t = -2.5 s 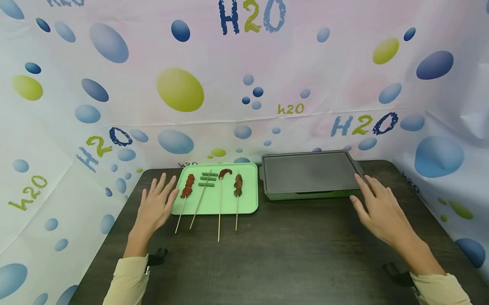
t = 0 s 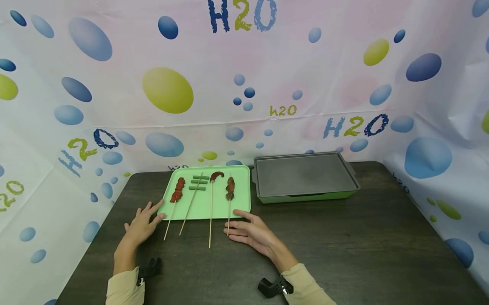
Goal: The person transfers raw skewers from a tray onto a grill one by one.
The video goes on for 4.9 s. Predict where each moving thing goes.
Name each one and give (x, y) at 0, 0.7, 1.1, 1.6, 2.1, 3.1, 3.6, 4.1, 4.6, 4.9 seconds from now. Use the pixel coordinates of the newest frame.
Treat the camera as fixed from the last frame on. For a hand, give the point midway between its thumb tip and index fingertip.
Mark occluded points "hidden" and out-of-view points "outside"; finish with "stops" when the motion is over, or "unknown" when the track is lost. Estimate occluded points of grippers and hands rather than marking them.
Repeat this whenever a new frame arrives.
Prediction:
brown meat skewer: (230, 195) (230, 196) (230, 187) (246, 181) (263, 179) (269, 179) stops
right hand: (232, 217) (232, 221) (233, 218) (246, 213) (266, 209) (277, 202) (272, 198) (241, 218) (225, 222) (215, 220)

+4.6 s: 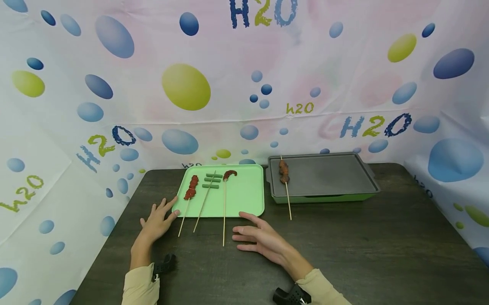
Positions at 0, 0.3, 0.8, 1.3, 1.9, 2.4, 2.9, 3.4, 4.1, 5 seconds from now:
curved red tentacle skewer: (225, 197) (225, 197) (228, 195) (230, 196) (234, 192) (254, 185) (280, 182) (298, 180) (301, 184) (300, 185)
right hand: (239, 221) (229, 219) (229, 218) (232, 219) (239, 219) (259, 218) (283, 215) (303, 209) (306, 211) (284, 210)

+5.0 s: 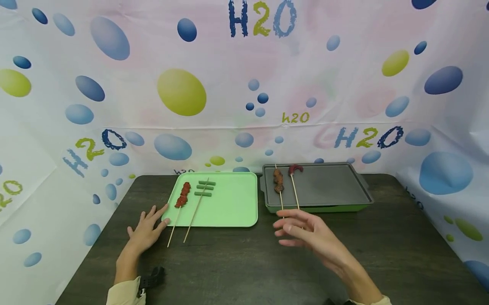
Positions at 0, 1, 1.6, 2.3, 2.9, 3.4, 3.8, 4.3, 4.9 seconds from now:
green bean skewer: (201, 197) (201, 197) (201, 197) (201, 197) (205, 194) (213, 189) (221, 186) (252, 172) (294, 159)
right hand: (279, 220) (208, 228) (195, 226) (191, 225) (201, 230) (213, 231) (225, 232) (259, 221) (303, 207)

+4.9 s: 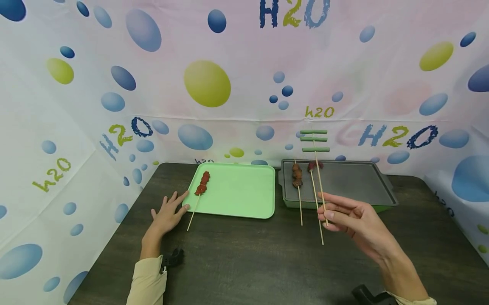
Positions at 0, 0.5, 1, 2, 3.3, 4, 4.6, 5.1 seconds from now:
green bean skewer: (316, 155) (339, 158) (346, 169) (342, 180) stops
right hand: (324, 204) (345, 201) (352, 207) (354, 212) (296, 205) (243, 212) (214, 213) (205, 208)

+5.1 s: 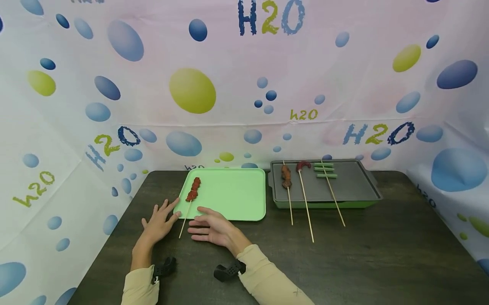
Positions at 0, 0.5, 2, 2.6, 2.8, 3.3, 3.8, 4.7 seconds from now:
red meat skewer: (193, 195) (193, 195) (204, 189) (229, 181) (238, 182) (258, 180) (284, 179) (335, 172)
right hand: (195, 213) (189, 214) (203, 217) (231, 215) (242, 214) (266, 215) (293, 214) (345, 204)

